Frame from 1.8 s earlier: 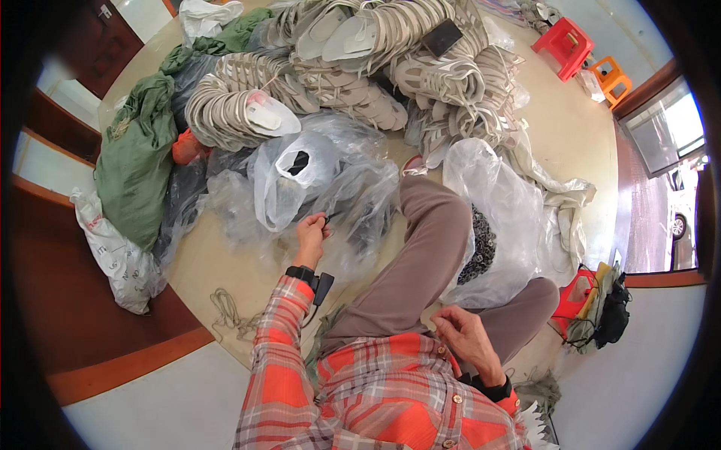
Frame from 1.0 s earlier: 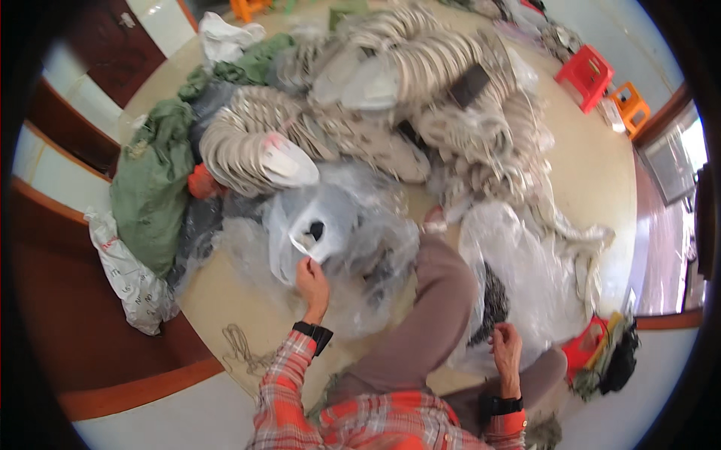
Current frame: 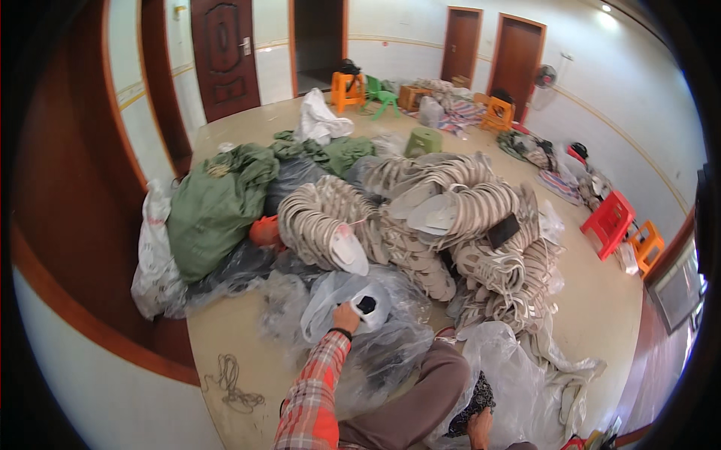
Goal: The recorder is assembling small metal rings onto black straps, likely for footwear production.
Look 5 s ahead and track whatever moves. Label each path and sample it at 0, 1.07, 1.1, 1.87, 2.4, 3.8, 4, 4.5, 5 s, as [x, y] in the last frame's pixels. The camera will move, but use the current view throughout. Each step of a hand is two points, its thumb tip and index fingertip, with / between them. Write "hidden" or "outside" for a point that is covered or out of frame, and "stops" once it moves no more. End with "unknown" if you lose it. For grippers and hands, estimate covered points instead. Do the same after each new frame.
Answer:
black strap: hidden [482, 398] [481, 401] [488, 432] [462, 441] [451, 448] [453, 449] outside outside
left hand: [354, 307]/[352, 310] [477, 408]/[481, 413] [476, 410]/[480, 416] [468, 442]/[471, 439] [467, 436]/[475, 429] [450, 431]/[457, 427] [450, 436]/[459, 429] [444, 445]/[455, 439] [447, 447]/[459, 440]
right hand: [475, 415]/[481, 414] [482, 419]/[485, 419] [480, 422]/[483, 422] [500, 430]/[502, 425] outside/[468, 447] outside/[450, 449] outside stops

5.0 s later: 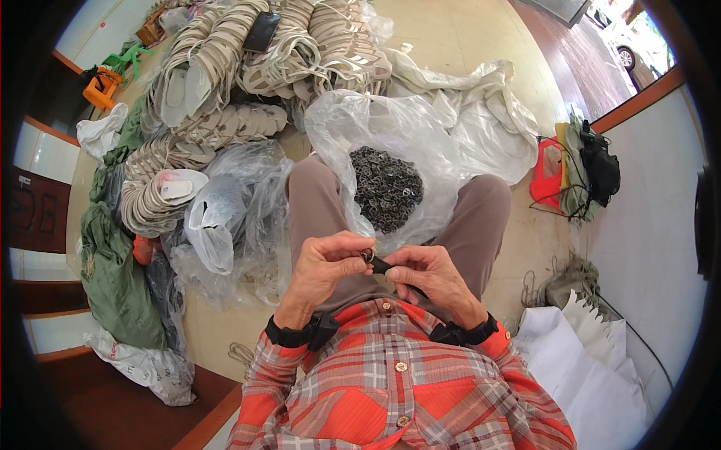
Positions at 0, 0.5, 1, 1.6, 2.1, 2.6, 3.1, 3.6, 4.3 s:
black strap: [381, 267] [368, 266] [364, 270] [371, 257] [368, 257] [376, 267] [377, 275] [389, 262] [394, 255]
small metal buckle ring: [367, 256] [381, 270] [379, 272] hidden hidden [381, 250] [387, 249] [393, 249] hidden
left hand: [365, 263]/[370, 243] [371, 279]/[378, 259] [370, 282]/[372, 262] [374, 262]/[369, 247] [379, 252]/[369, 247] [380, 253]/[384, 242] [385, 260]/[388, 253] [387, 255]/[392, 252] [389, 262]/[389, 260]
right hand: [391, 272]/[384, 267] [386, 272]/[387, 255] [389, 280]/[387, 276] [369, 266]/[380, 246] [379, 248]/[386, 242] [386, 245]/[392, 243] [384, 257]/[390, 255] [401, 235]/[400, 246] [404, 232]/[403, 248]

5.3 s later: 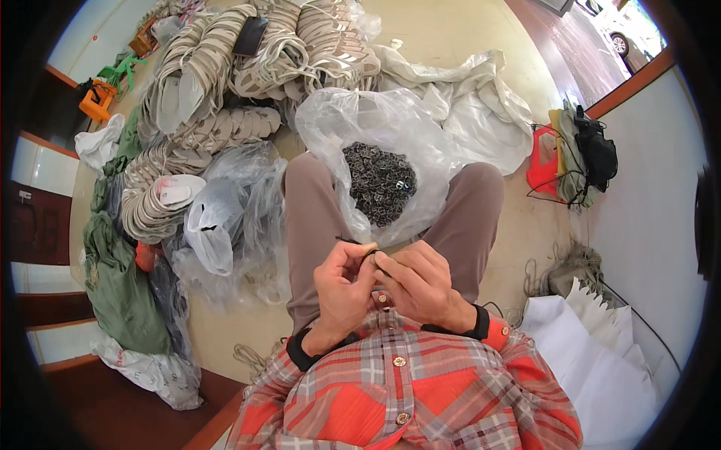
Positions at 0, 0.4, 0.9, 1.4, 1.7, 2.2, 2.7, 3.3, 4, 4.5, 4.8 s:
black strap: [367, 255] [378, 269] [376, 272] [373, 265] [379, 253] [362, 230] [359, 242] [359, 252] [359, 256] [365, 265] [373, 259]
small metal buckle ring: hidden [379, 266] [375, 268] [372, 263] [374, 258] [377, 241] [373, 247] [373, 250] [372, 257] [379, 259] [382, 260]
left hand: [373, 253]/[371, 249] [374, 266]/[376, 252] [367, 264]/[376, 253] [366, 264]/[370, 245] [371, 257]/[374, 236] [358, 245]/[356, 222] [367, 252]/[368, 235] [370, 260]/[368, 245] [371, 266]/[369, 248] [377, 277]/[379, 257] [379, 270]/[377, 251]
right hand: [379, 272]/[380, 258] [389, 291]/[388, 277] [385, 293]/[379, 277] [383, 288]/[377, 281] [387, 260]/[385, 233] [380, 250]/[380, 230] [376, 255]/[364, 234] [383, 239]/[379, 244] [383, 258]/[381, 244] [373, 264]/[378, 251] [380, 247]/[382, 242]

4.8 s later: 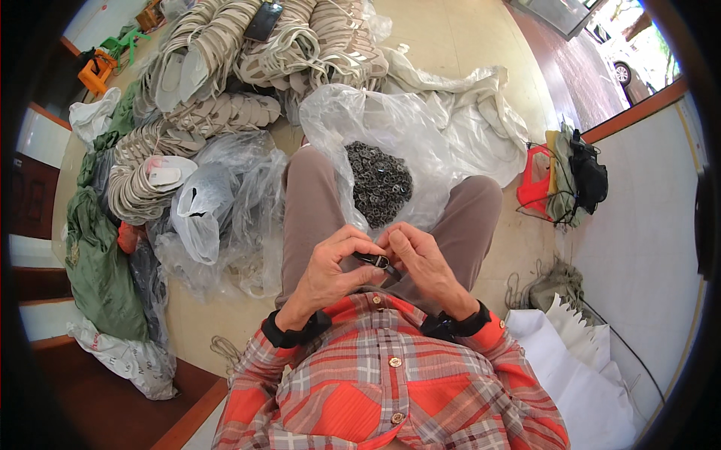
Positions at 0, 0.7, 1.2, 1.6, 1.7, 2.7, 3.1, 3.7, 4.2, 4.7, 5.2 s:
black strap: [373, 261] [279, 229] hidden hidden hidden hidden hidden hidden hidden hidden hidden
black strap: hidden hidden hidden hidden hidden hidden hidden [367, 183] [384, 213] [382, 211] [369, 239]
left hand: [378, 272]/[378, 253] [253, 212]/[278, 211] [271, 200]/[270, 202] [204, 226]/[203, 225] [205, 223]/[204, 222] [197, 197]/[196, 202] [209, 227]/[214, 224] [363, 216]/[371, 219] [369, 244]/[379, 251] [349, 228]/[349, 209] [344, 229]/[348, 214]
right hand: [381, 249]/[383, 245] [329, 247]/[324, 237] [409, 191]/[407, 187] [402, 190]/[403, 184] [400, 191]/[401, 185] [380, 194]/[381, 189] [395, 179]/[393, 173] [381, 238]/[381, 228] [394, 201]/[378, 189] [393, 232]/[385, 205] [380, 246]/[376, 244]

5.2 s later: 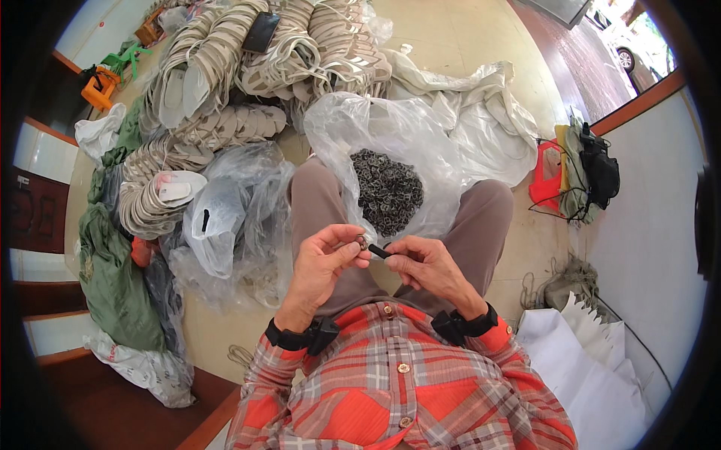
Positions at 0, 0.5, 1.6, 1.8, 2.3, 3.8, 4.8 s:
black strap: [380, 252] [377, 259] [368, 280] [368, 275] [364, 269] [391, 263] [390, 277]
small metal buckle ring: [363, 241] [368, 251] [382, 279] [380, 274] hidden [390, 250] [383, 246]
left hand: [354, 244]/[358, 228] [358, 249]/[368, 238] [375, 291]/[381, 278] [380, 284]/[373, 270] [381, 268]/[374, 252] [379, 245]/[385, 246] [387, 249]/[384, 247]
right hand: [391, 260]/[387, 257] [387, 264]/[382, 264] [397, 282]/[392, 260] [391, 274]/[391, 255] [377, 271]/[380, 257] [389, 232]/[396, 239] [385, 241]/[392, 236]

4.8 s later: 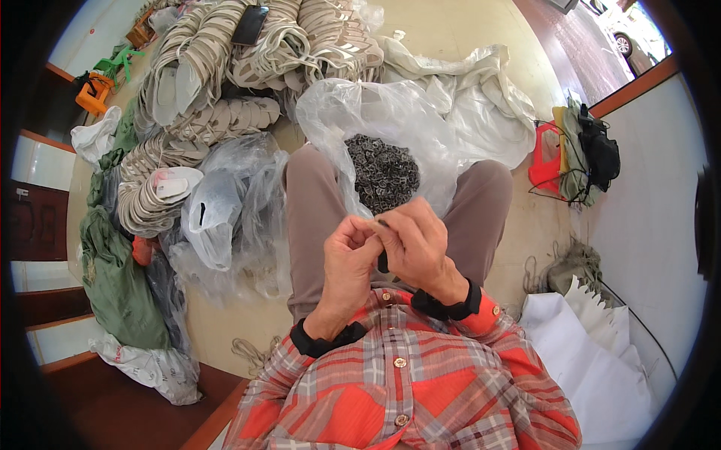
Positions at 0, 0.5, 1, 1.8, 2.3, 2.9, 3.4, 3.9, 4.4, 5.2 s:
black strap: [383, 259] [371, 227] [372, 217] [358, 233] [357, 242] [346, 249] [342, 215] [332, 199] [340, 209] [360, 245]
small metal buckle ring: [375, 227] [371, 224] [371, 225] hidden hidden [353, 236] [348, 230] [338, 222] [345, 222] hidden
left hand: [379, 230]/[376, 229] [369, 222]/[371, 214] [367, 224]/[367, 217] [359, 234]/[359, 227] [358, 242]/[359, 236] [351, 238]/[351, 230] [347, 238]/[342, 223] [337, 226]/[326, 218] [340, 227]/[333, 222] [364, 239]/[365, 234]
right hand: [376, 221]/[383, 215] [385, 199]/[382, 210] [382, 195]/[376, 208] [370, 209]/[368, 220] [374, 218]/[369, 229] [370, 231]/[365, 233] [374, 269]/[365, 260] [353, 257]/[348, 247] [356, 248]/[353, 231] [368, 227]/[373, 229]

